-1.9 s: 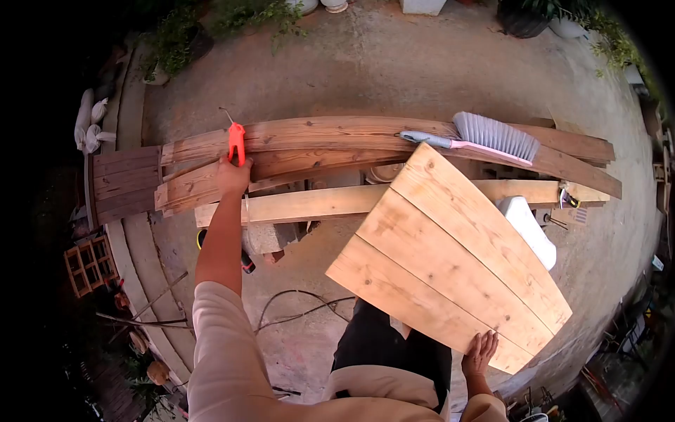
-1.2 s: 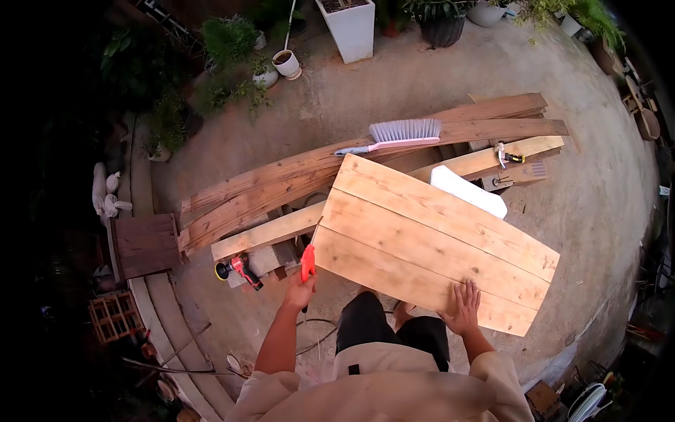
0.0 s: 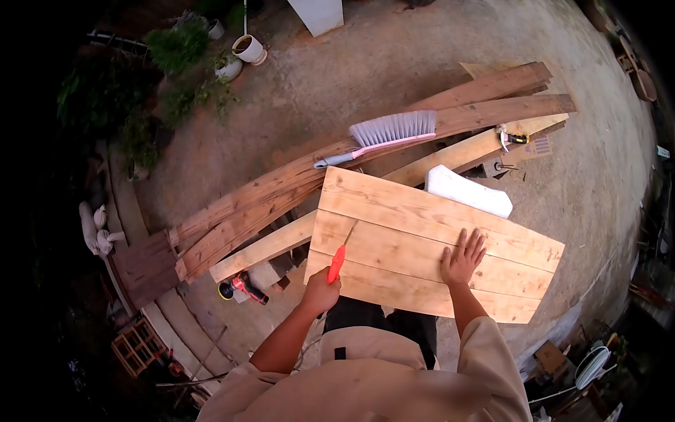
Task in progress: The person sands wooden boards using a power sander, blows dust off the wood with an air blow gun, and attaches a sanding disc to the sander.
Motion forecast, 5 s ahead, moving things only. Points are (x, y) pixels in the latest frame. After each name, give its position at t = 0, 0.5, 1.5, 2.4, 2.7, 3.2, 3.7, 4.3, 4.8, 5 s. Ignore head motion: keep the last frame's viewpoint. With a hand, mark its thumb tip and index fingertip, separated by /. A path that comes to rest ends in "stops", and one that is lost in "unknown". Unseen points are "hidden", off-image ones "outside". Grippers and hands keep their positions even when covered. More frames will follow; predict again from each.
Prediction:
red air blow gun: (336, 264) (335, 263) (420, 274) (488, 271) (482, 259) (521, 301) (524, 325) (522, 335) (490, 331) (468, 325)
left hand: (332, 277)/(333, 276) (337, 279)/(337, 278) (418, 294)/(415, 291) (487, 284)/(483, 282) (482, 273)/(477, 273) (516, 310)/(515, 305) (519, 336)/(521, 326) (515, 354)/(515, 346) (483, 341)/(479, 333) (462, 340)/(459, 334)

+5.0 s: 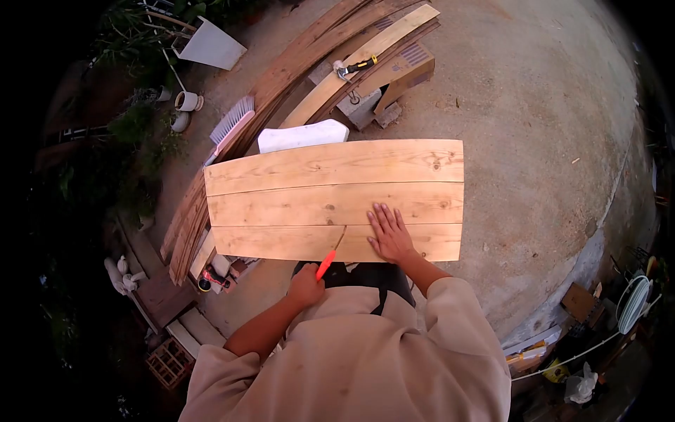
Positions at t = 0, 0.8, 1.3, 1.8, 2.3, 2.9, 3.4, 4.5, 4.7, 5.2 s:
red air blow gun: (326, 264) (246, 284) (237, 279) (223, 256) (215, 226) (271, 240) (303, 237) (375, 274) (350, 281) (262, 282)
left hand: (320, 280)/(317, 274) (254, 294)/(253, 292) (235, 288)/(235, 285) (224, 265)/(225, 263) (219, 234)/(220, 233) (270, 253)/(269, 249) (298, 248)/(297, 242) (358, 281)/(360, 272) (335, 289)/(337, 280) (264, 297)/(262, 292)
right hand: (370, 239)/(370, 212) (275, 251)/(263, 231) (234, 248)/(223, 232) (225, 223)/(218, 205) (253, 201)/(252, 179) (293, 202)/(294, 177) (341, 219)/(343, 192) (445, 237)/(465, 223) (452, 236)/(462, 233) (340, 268)/(326, 242)

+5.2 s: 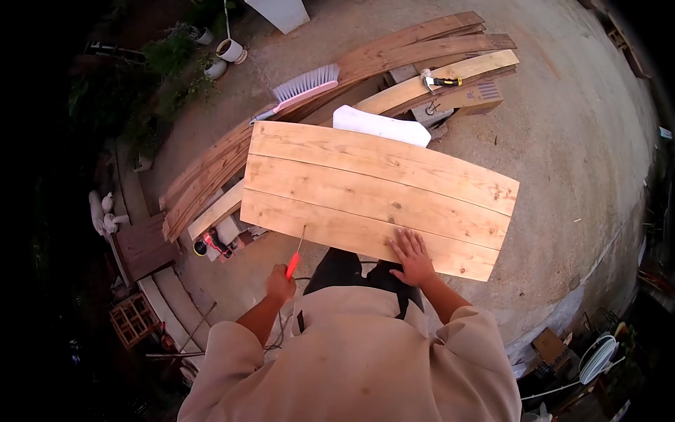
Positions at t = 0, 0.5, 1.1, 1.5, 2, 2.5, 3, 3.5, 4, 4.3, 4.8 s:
red air blow gun: (293, 264) (251, 252) (203, 206) (163, 174) (168, 209) (205, 218) (226, 228) (257, 231) (295, 236) (307, 237) (302, 237)
wooden plank panel: (376, 199) (376, 199) (367, 177) (353, 177) (365, 159) (361, 156) (365, 153) (368, 154) (366, 144) stops
left hand: (292, 281)/(290, 274) (260, 262)/(257, 259) (221, 196)/(212, 195) (179, 181)/(172, 179) (177, 208)/(181, 203) (215, 219)/(225, 223) (234, 229)/(243, 232) (261, 237)/(265, 237) (300, 241)/(299, 239) (314, 243)/(313, 241) (307, 243)/(308, 243)
right hand: (394, 267)/(390, 239) (377, 249)/(361, 232) (386, 264)/(359, 240) (408, 254)/(356, 220) (373, 177)/(391, 151) (376, 182)/(394, 161) (365, 183)/(390, 165) (360, 181)/(388, 167) (360, 181)/(396, 166) (359, 186)/(391, 162) (360, 190)/(391, 164)

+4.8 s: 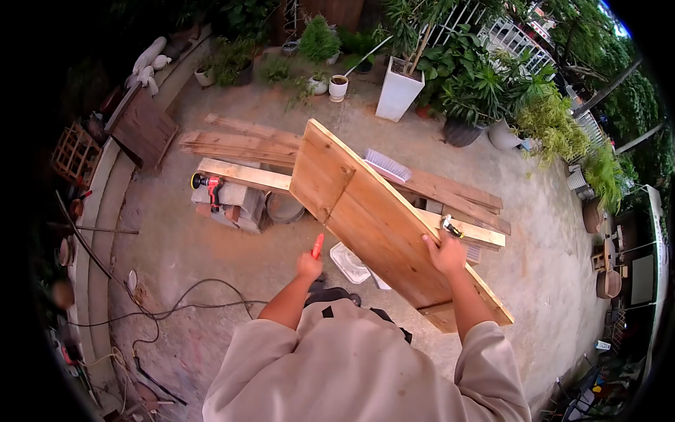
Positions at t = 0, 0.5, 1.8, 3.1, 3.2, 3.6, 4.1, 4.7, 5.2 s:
red air blow gun: (317, 247) (295, 211) (319, 212) (352, 277) (359, 283) (377, 300) (407, 321) (399, 329) (421, 339)
wooden plank panel: (384, 230) (370, 223) (368, 218) (382, 231) (385, 237) (394, 246) (392, 244) (403, 256) (415, 269)
left hand: (319, 253)/(316, 255) (300, 217)/(302, 221) (324, 218)/(322, 222) (353, 285)/(351, 284) (360, 290)/(356, 290) (376, 306)/(373, 307) (400, 329)/(398, 326) (395, 335)/(392, 334) (415, 346)/(414, 343)

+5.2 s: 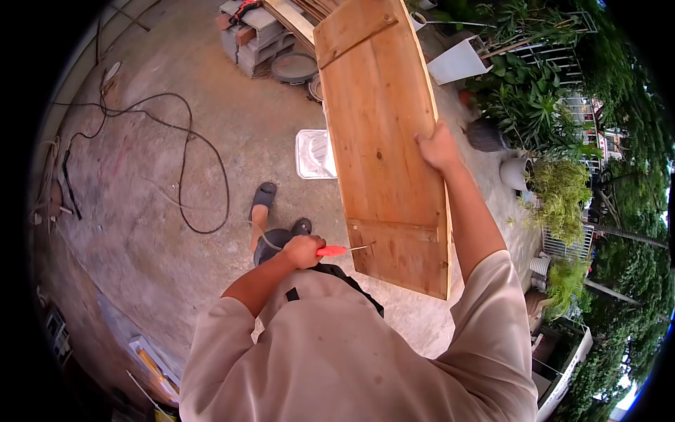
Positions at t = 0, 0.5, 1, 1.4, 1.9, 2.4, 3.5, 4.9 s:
red air blow gun: (331, 251) (321, 250) (320, 254) (329, 269) (340, 271) (358, 263) (382, 282) (362, 282)
left hand: (320, 255)/(321, 250) (310, 256)/(309, 252) (308, 260)/(307, 257) (317, 270)/(319, 264) (328, 273)/(330, 266) (347, 269)/(348, 262) (368, 282)/(370, 277) (350, 287)/(348, 276)

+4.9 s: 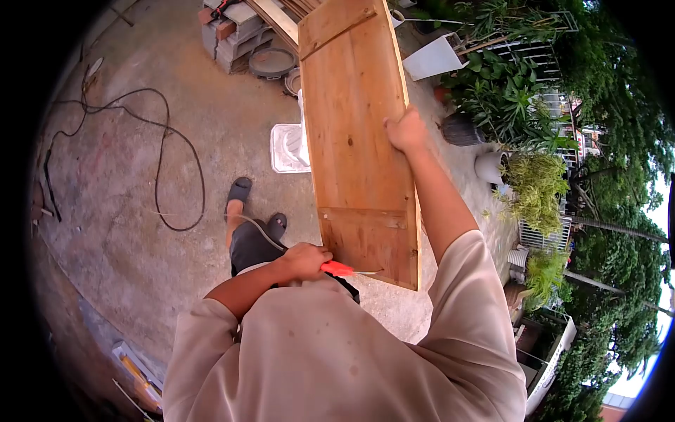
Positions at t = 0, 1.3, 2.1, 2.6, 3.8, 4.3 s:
red air blow gun: (336, 269) (312, 229) (327, 101) (323, 60) (316, 42) (311, 42)
wooden plank panel: (359, 139) (359, 140) (353, 90) (347, 74) (345, 62) (346, 61)
left hand: (325, 274)/(323, 263) (302, 232)/(304, 226) (320, 113)/(319, 108) (320, 61)/(317, 61) (315, 46)/(310, 48) (312, 45)/(308, 46)
right hand: (385, 119)/(405, 113) (386, 120)/(406, 114) (382, 120)/(402, 119) (373, 102)/(388, 105) (369, 99)/(382, 104) (369, 99)/(382, 106)

